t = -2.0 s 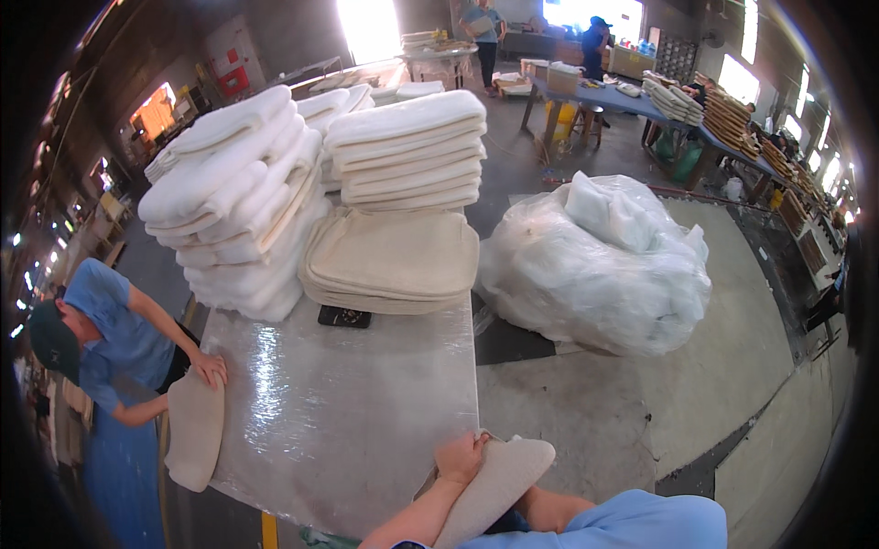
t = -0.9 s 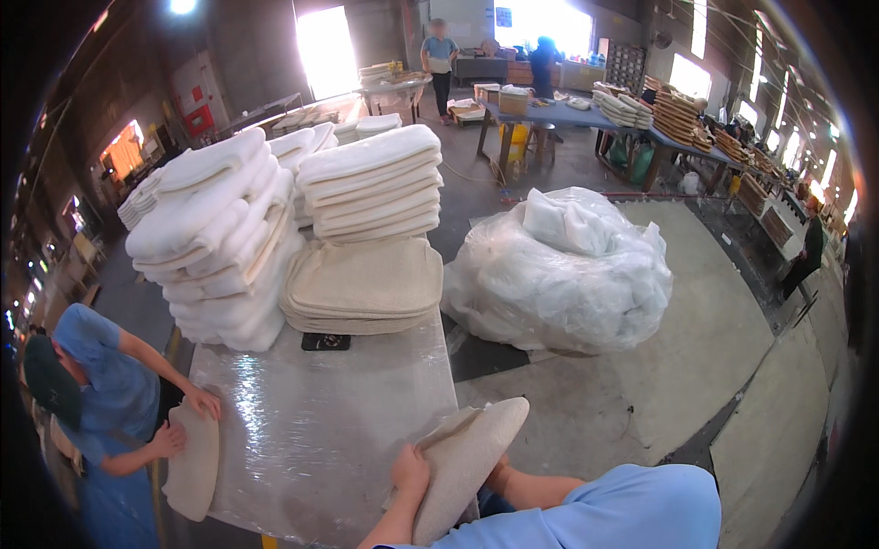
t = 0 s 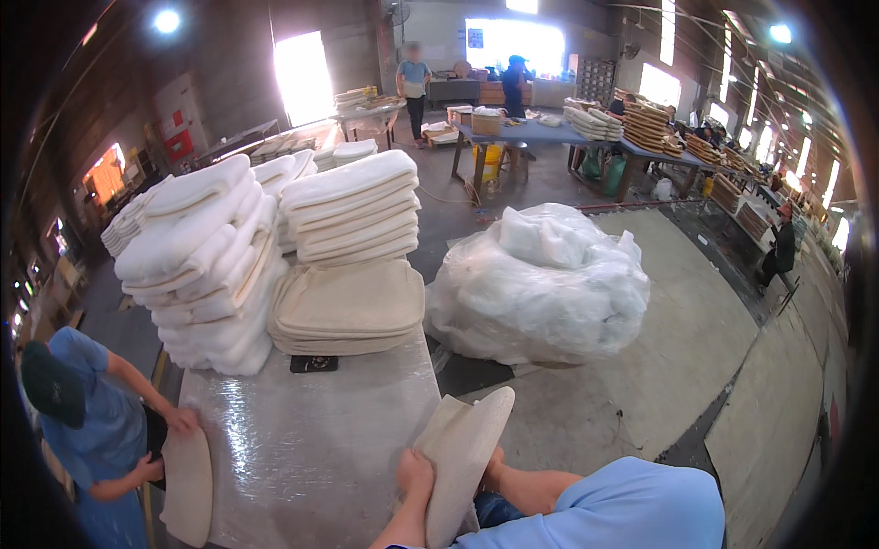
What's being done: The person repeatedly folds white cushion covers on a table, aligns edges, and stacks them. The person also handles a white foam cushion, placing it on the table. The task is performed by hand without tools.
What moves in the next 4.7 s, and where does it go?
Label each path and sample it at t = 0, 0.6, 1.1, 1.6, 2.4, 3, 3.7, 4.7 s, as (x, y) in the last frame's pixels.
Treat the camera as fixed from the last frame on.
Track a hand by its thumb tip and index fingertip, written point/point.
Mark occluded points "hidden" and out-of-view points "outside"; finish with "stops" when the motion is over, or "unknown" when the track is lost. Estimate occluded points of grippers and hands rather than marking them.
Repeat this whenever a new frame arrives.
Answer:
foam cushion in beige fabric cover: (463, 460) (463, 468) (478, 456) (460, 453) (420, 432) (450, 485) (446, 484) (454, 502)
left hand: (419, 447)/(416, 456) (420, 466)/(416, 472) (437, 456)/(430, 461) (427, 471)/(416, 465) (377, 398)/(383, 402) (436, 474)/(441, 482) (443, 468)/(424, 467) (457, 443)/(443, 453)
right hand: (477, 438)/(466, 433) (458, 477)/(461, 465) (477, 467)/(478, 446) (466, 503)/(435, 480) (437, 458)/(446, 421) (486, 478)/(481, 477) (476, 475)/(471, 472) (474, 477)/(465, 477)

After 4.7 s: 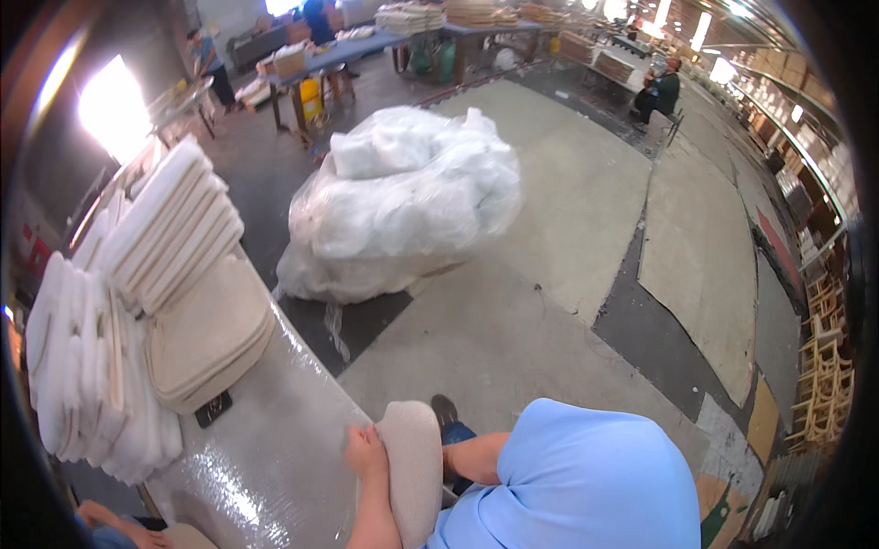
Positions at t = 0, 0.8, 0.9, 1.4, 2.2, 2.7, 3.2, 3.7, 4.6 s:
foam cushion in beige fabric cover: (412, 469) (422, 480) (425, 482) (421, 482) (424, 475) (421, 479) (423, 474) (414, 480) (413, 502)
left hand: (372, 420)/(366, 434) (367, 435)/(371, 450) (366, 436)/(373, 450) (369, 427)/(371, 447) (378, 420)/(376, 433) (373, 449)/(372, 464) (368, 445)/(370, 459) (369, 445)/(368, 457) outside
right hand: (416, 431)/(409, 435) (423, 439)/(417, 445) (423, 439)/(418, 445) (429, 430)/(424, 438) (423, 434)/(418, 444) (425, 431)/(418, 442) (418, 425)/(410, 438) (421, 426)/(413, 441) (405, 453)/(413, 409)

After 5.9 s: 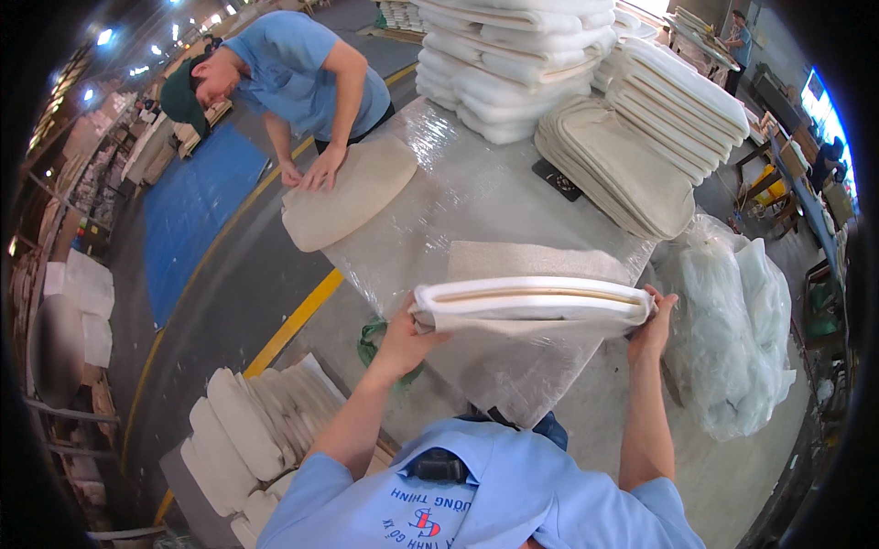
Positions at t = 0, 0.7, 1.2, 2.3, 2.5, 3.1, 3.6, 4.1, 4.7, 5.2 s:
foam cushion in beige fabric cover: (530, 298) (529, 335) (553, 325) (572, 336) (577, 334) (577, 325) (573, 323) (567, 320) (558, 313) (558, 318)
left hand: (449, 330)/(436, 288) (441, 362)/(435, 325) (486, 414)/(484, 371) (599, 232)/(602, 234) (592, 235)/(596, 242) (582, 237)/(583, 245) (583, 230)/(580, 236) (568, 197)/(580, 209) (580, 223)/(589, 246) (556, 238)/(569, 259)
right hand: (673, 294)/(643, 285) (647, 313)/(636, 295) (616, 265)/(628, 245) (596, 250)/(596, 263) (593, 263)/(599, 273) (600, 229)/(587, 226) (605, 233)/(606, 233) (591, 246)/(598, 251) (585, 245)/(591, 246) (589, 257)/(596, 259)

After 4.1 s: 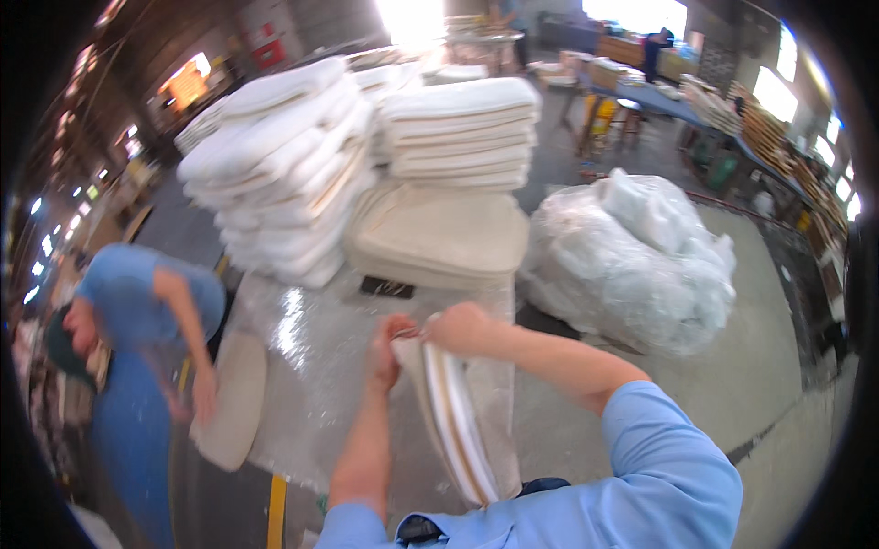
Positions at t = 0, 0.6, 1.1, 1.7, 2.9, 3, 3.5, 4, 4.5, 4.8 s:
foam cushion in beige fabric cover: (456, 416) (440, 419) (450, 424) (478, 414) (481, 436) (470, 430) (423, 433) (436, 409) (442, 411) (438, 420)
left hand: (385, 314)/(404, 313) (414, 323)/(437, 333) (405, 348)/(431, 354) (424, 413)/(444, 412) (434, 486)/(443, 482) (394, 474)/(409, 468) (336, 406)/(353, 382) (371, 378)/(378, 362) (355, 359)/(362, 366) (346, 357)/(354, 361)
right hand: (432, 342)/(444, 337) (419, 356)/(428, 348) (427, 365)/(437, 360) (438, 357)/(452, 351) (492, 448)/(452, 445) (487, 444)/(452, 438) (390, 447)/(400, 407) (355, 327)/(352, 332) (356, 335)/(355, 340) (359, 339)/(356, 346)

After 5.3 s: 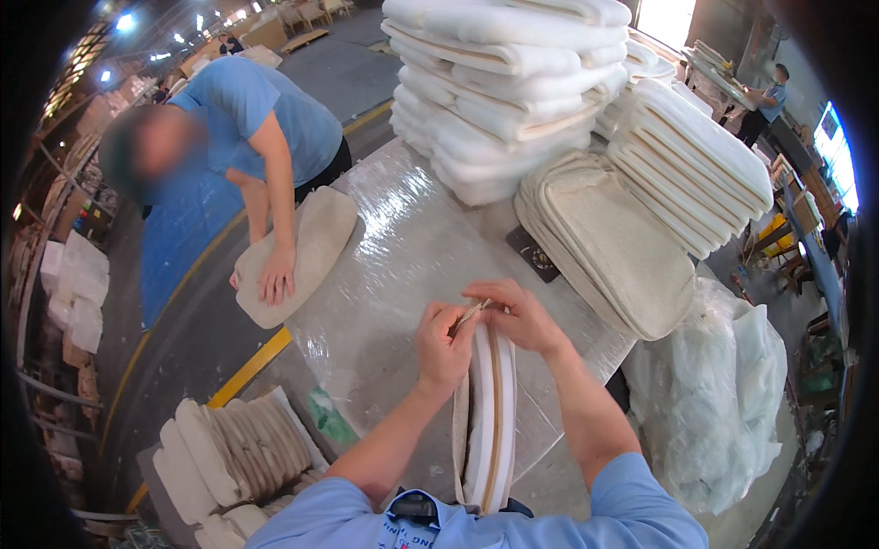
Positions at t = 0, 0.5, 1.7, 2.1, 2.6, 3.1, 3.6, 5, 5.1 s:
left hand: (472, 312)/(467, 316) (473, 353)/(494, 359) (463, 293)/(482, 315) (465, 271)/(495, 280) (437, 268)/(450, 258) (465, 251)/(467, 237) (476, 302)/(468, 281) (494, 312)/(499, 305) (495, 317)/(500, 310)
right hand: (482, 309)/(472, 297) (501, 329)/(500, 335) (505, 334)/(493, 345) (493, 319)/(482, 331) (505, 220)/(482, 222) (500, 256)/(483, 241) (481, 295)/(477, 284) (481, 255)/(462, 262) (479, 261)/(461, 271)

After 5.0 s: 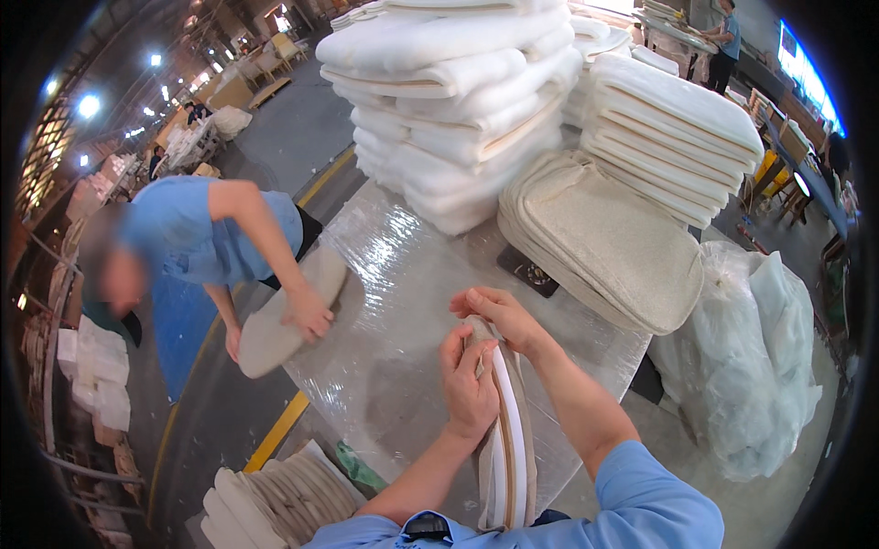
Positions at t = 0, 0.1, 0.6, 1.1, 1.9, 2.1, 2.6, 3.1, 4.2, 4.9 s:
foam cushion in beige fabric cover: (505, 425) (507, 430) (554, 422) (511, 444) (501, 496) (508, 499) (513, 496) (508, 504) (494, 474) (492, 438)
left hand: (490, 350)/(494, 341) (491, 355)/(496, 346) (465, 442)/(459, 443) (356, 477)/(387, 461) (395, 523)/(411, 514) (425, 513)/(424, 493) (480, 462)/(471, 463) (474, 458)/(469, 458) (470, 519)/(463, 489) (430, 457)/(420, 431)
right hand: (466, 292)/(451, 302) (465, 299)/(451, 311) (584, 308)/(564, 306) (658, 394)/(626, 411) (595, 474)/(582, 475) (577, 457)/(579, 451) (545, 448)/(552, 441) (539, 447)/(546, 441) (520, 509)/(504, 478) (564, 421)/(578, 388)

